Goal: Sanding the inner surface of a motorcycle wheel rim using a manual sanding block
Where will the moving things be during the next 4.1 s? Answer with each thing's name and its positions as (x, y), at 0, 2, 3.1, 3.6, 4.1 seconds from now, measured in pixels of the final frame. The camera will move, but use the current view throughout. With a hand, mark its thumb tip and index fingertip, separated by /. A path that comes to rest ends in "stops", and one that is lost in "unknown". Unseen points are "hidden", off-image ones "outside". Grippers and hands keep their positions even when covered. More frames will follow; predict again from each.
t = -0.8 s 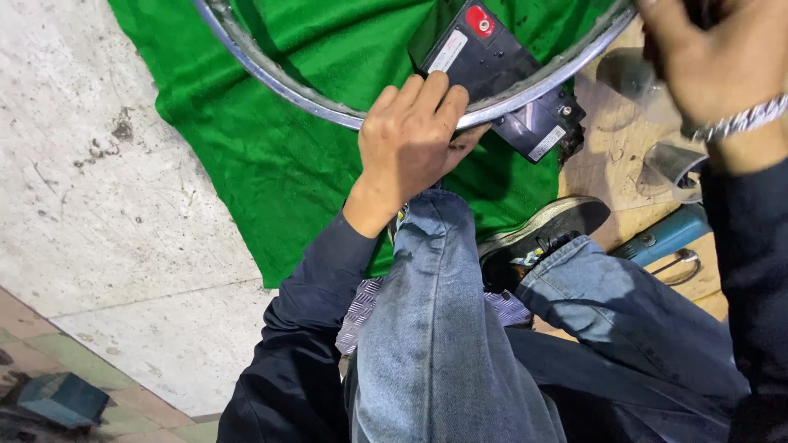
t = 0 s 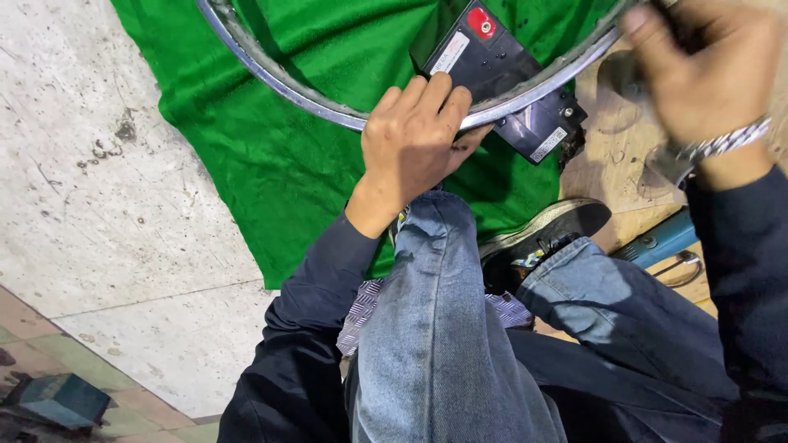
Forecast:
dark sanding block: (681, 27) (691, 8) hidden (702, 6) (661, 16)
right hand: (612, 20)/(637, 60) (583, 46)/(636, 77) unknown

